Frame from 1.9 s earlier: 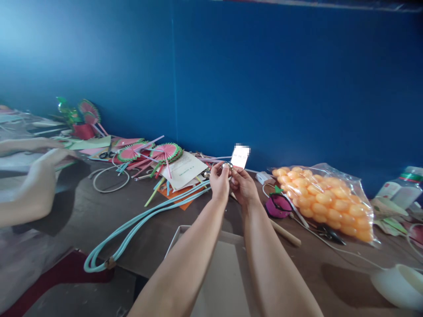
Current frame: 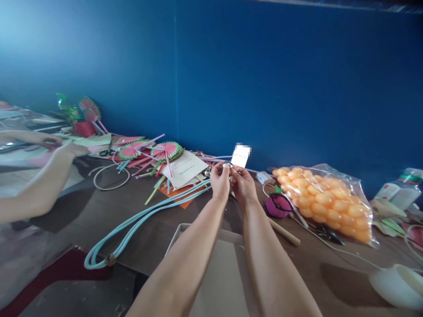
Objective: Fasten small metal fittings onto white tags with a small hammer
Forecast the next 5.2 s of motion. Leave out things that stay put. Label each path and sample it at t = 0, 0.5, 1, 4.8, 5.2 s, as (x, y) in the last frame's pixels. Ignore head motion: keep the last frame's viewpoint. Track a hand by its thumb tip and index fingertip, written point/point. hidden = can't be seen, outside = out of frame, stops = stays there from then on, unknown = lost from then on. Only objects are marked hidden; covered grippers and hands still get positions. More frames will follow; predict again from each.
small wooden-handled hammer: (274, 225) (274, 225) (274, 225) (274, 225) (256, 211)
small tag with metal ring fitting: (229, 167) (230, 167) (228, 170) (234, 179) (234, 176)
left hand: (227, 164)/(224, 162) (228, 163)/(225, 162) (225, 162)/(226, 166) (230, 169)/(231, 171) (232, 168)/(231, 171)
right hand: (232, 170)/(235, 170) (234, 169)/(235, 170) (232, 170)/(234, 170) (241, 179)/(241, 187) (267, 223)/(265, 214)

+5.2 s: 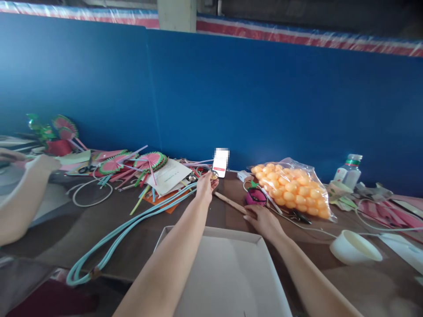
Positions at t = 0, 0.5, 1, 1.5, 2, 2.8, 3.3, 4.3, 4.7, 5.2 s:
small wooden-handled hammer: (237, 206) (243, 200) stops
right hand: (246, 215)/(245, 208) (255, 210)/(250, 204) stops

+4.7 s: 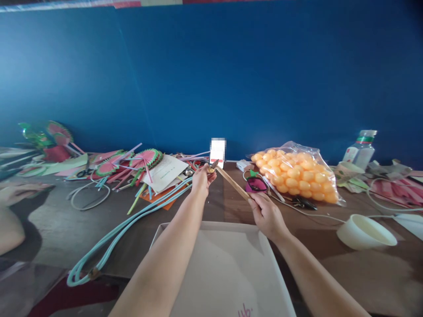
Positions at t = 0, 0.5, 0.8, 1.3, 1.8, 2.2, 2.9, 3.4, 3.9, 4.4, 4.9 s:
small wooden-handled hammer: (239, 189) (241, 189) (241, 188) (239, 188) (239, 188) (241, 187) (239, 189) (239, 189) (243, 194) (242, 200) (242, 201)
left hand: (208, 163)/(208, 166) (208, 163)/(208, 166) (208, 164)/(208, 166) (208, 164)/(208, 167) (208, 164)/(208, 167) (208, 164)/(209, 167) (208, 164)/(208, 166) (208, 164)/(209, 166) (199, 162)/(201, 165) (204, 161)/(205, 165) (208, 164)/(209, 166)

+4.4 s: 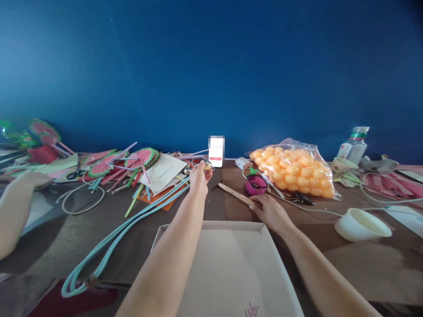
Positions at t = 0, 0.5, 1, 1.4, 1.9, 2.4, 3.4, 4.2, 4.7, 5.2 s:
left hand: (204, 160)/(205, 163) (208, 162)/(209, 165) (210, 163)/(212, 165) stops
right hand: (253, 205)/(249, 199) (255, 196)/(251, 194) (259, 182)/(256, 182) (258, 185)/(258, 185) (255, 185)/(256, 185) unknown

